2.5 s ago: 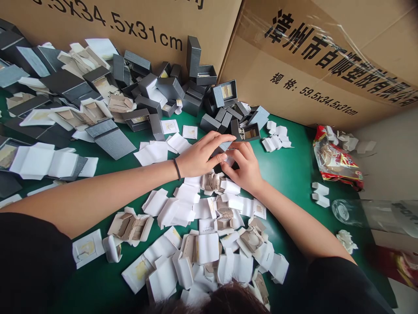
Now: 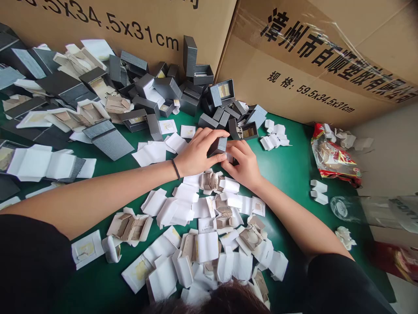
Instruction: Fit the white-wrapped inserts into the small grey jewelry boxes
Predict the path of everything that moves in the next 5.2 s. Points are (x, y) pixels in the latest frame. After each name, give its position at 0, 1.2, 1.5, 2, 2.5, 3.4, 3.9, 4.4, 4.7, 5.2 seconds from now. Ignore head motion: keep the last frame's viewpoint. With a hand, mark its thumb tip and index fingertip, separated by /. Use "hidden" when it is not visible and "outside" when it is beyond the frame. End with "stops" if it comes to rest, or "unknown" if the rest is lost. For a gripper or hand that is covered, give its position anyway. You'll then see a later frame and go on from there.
right hand: (224, 157)/(223, 154) (224, 159)/(225, 160) (221, 160)/(221, 154) (224, 159)/(224, 157) (224, 159)/(228, 161) (223, 160)/(224, 157) (224, 159)/(223, 157) (224, 160)/(224, 158) (224, 161)/(227, 164) (227, 163)/(232, 169)

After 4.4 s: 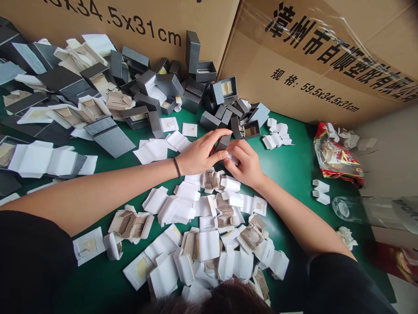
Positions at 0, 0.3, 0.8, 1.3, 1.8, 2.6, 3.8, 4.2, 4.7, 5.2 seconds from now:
white-wrapped insert: (234, 160) hidden hidden hidden hidden hidden (229, 160) (229, 159) (224, 157) (227, 153)
left hand: (229, 153)/(231, 134) (230, 154)/(232, 137) (230, 158)/(233, 140) (228, 157)/(234, 139) (228, 155)/(233, 138) (232, 160)/(232, 142) (228, 149)/(229, 134) (228, 147)/(226, 132) stops
right hand: (226, 158)/(226, 156) (226, 160)/(229, 162) (229, 162)/(234, 168) (227, 162)/(229, 164) (229, 162)/(227, 163) (233, 162)/(234, 171) (225, 163)/(225, 159) (225, 161)/(223, 158) (224, 160)/(220, 156) (223, 158)/(221, 150)

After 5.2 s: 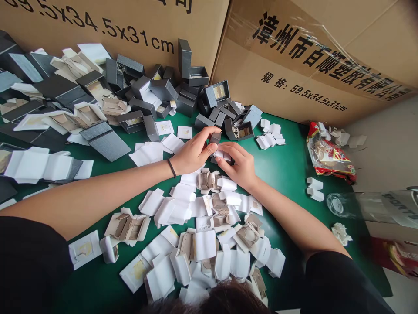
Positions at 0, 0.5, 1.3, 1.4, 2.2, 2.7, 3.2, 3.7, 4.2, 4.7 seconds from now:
small grey jewelry box: (216, 143) (216, 146) (227, 160) (228, 159) (227, 148) (224, 150) (225, 153) (216, 149) (218, 150) (220, 154)
white-wrapped insert: (221, 154) (218, 159) hidden hidden (221, 164) (219, 163) (219, 165) (219, 167) (217, 169) (215, 175)
left hand: (219, 145)/(219, 131) (219, 150)/(220, 135) (220, 165)/(236, 153) (220, 165)/(237, 153) (218, 159)/(233, 141) (216, 155)/(220, 145) (215, 157)/(220, 146) (221, 152)/(214, 149) (220, 153)/(210, 156) (222, 157)/(210, 160)
right hand: (217, 159)/(216, 152) (214, 162)/(215, 157) (222, 156)/(219, 147) (220, 160)/(219, 151) (223, 154)/(220, 156) (221, 156)/(221, 155) (219, 158)/(223, 156) (220, 157)/(229, 163) (217, 157)/(221, 155) (217, 159)/(225, 161)

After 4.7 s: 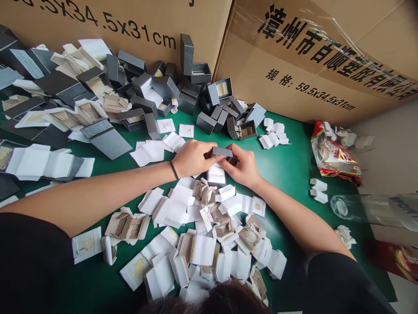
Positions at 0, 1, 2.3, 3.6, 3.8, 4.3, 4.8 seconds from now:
small grey jewelry box: (222, 154) (229, 151) (234, 154) (231, 145) (232, 145) (233, 144) (267, 128)
left hand: (224, 157)/(212, 159) (222, 156)/(214, 155) (222, 163)/(235, 149) (220, 156)/(232, 142) (222, 160)/(231, 139) (226, 157)/(230, 133) (257, 137)/(272, 114)
right hand: (219, 159)/(227, 160) (228, 152)/(230, 148) (225, 157)/(227, 149) (224, 158)/(229, 136) (223, 158)/(227, 137) (231, 152)/(226, 144) (272, 137)/(271, 142)

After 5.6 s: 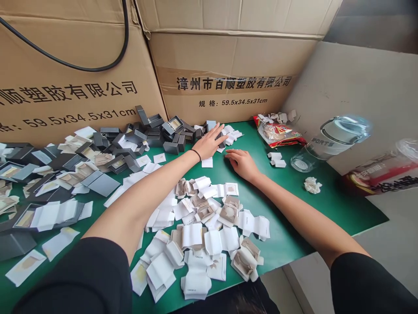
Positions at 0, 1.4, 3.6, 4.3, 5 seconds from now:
white-wrapped insert: hidden (231, 158) (188, 122) (228, 140) hidden
left hand: (216, 145)/(228, 138) (224, 182)/(231, 177) (224, 179)/(232, 164) (223, 166)/(224, 160) (208, 144)/(208, 149)
right hand: (232, 159)/(224, 158) (233, 148)/(228, 142) (195, 121)/(196, 122) (231, 143)/(225, 137) (221, 172)/(218, 169)

